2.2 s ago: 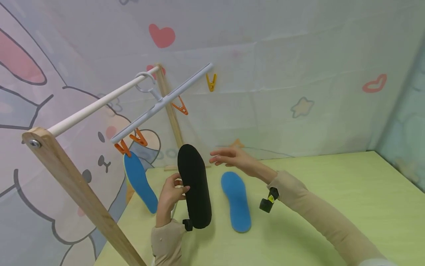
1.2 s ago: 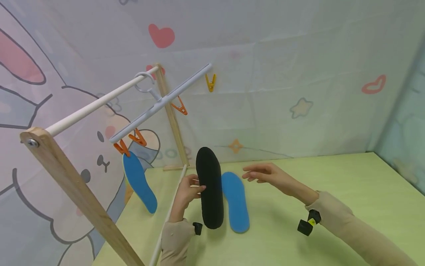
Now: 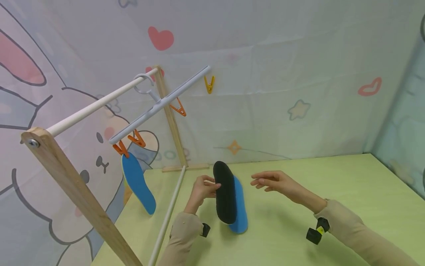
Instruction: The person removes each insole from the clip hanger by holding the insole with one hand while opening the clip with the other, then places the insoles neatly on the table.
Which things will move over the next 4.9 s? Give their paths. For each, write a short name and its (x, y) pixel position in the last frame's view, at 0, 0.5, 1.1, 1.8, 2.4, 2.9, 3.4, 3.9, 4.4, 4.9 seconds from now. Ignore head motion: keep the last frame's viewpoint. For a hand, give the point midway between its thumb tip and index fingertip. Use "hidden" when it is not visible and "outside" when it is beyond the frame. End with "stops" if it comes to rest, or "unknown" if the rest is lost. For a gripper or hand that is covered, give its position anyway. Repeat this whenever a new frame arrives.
black insole: (225, 192) (230, 194) (232, 196) (234, 198) (233, 200) stops
left hand: (216, 180) (219, 181) (221, 184) (223, 185) (223, 189) (223, 190) (223, 191) (223, 193) (214, 184) (198, 168)
right hand: (252, 176) (254, 179) (254, 181) (255, 184) (254, 185) (253, 186) (253, 187) (252, 188) (251, 188) (249, 189)

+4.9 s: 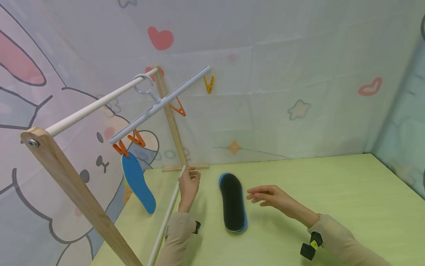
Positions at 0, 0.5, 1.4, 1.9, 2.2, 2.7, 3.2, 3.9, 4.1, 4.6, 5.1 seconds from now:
blue insole: (138, 183) (138, 183) (136, 181) (137, 182) (138, 182) (145, 185) (147, 185) (147, 183) (153, 184) (160, 181) (168, 181)
left hand: (197, 168) (175, 161) (137, 171) (136, 176) (135, 177) (143, 178) (145, 177) (146, 174) (147, 174) (153, 172) (163, 174)
right hand: (248, 189) (249, 190) (249, 191) (245, 191) (237, 189) (221, 178) (205, 166) (197, 159) (195, 157) (186, 155) (177, 153)

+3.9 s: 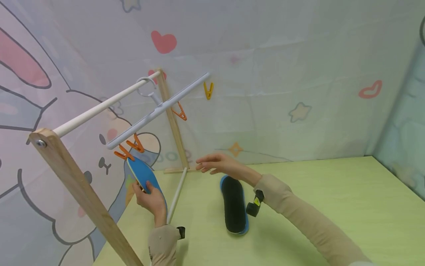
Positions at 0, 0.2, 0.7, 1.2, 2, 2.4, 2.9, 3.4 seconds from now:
blue insole: (149, 185) (155, 185) (161, 183) (169, 183) (177, 185) (180, 186) (182, 187) (186, 188)
white clip hanger with pegs: (161, 109) (161, 109) (162, 108) (166, 105) (169, 103) stops
left hand: (148, 176) (148, 175) (155, 174) (165, 176) (172, 176) (173, 175) (174, 175) (177, 175)
right hand: (199, 162) (196, 159) (187, 157) (178, 155) (165, 157) (163, 157) (158, 155) (153, 156)

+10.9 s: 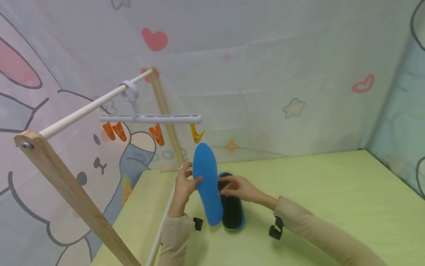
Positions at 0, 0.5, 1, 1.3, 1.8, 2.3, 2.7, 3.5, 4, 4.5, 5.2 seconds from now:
blue insole: (208, 183) (215, 183) (220, 186) (221, 189) (223, 191) (225, 192) (226, 195) (229, 198) (229, 200) stops
left hand: (200, 170) (206, 168) (211, 168) (212, 171) (214, 172) (215, 174) (216, 176) (214, 179) (214, 182) (216, 185) (212, 187)
right hand: (218, 183) (235, 187) (244, 186) (246, 187) (250, 187) (251, 185) (251, 186) (253, 187) stops

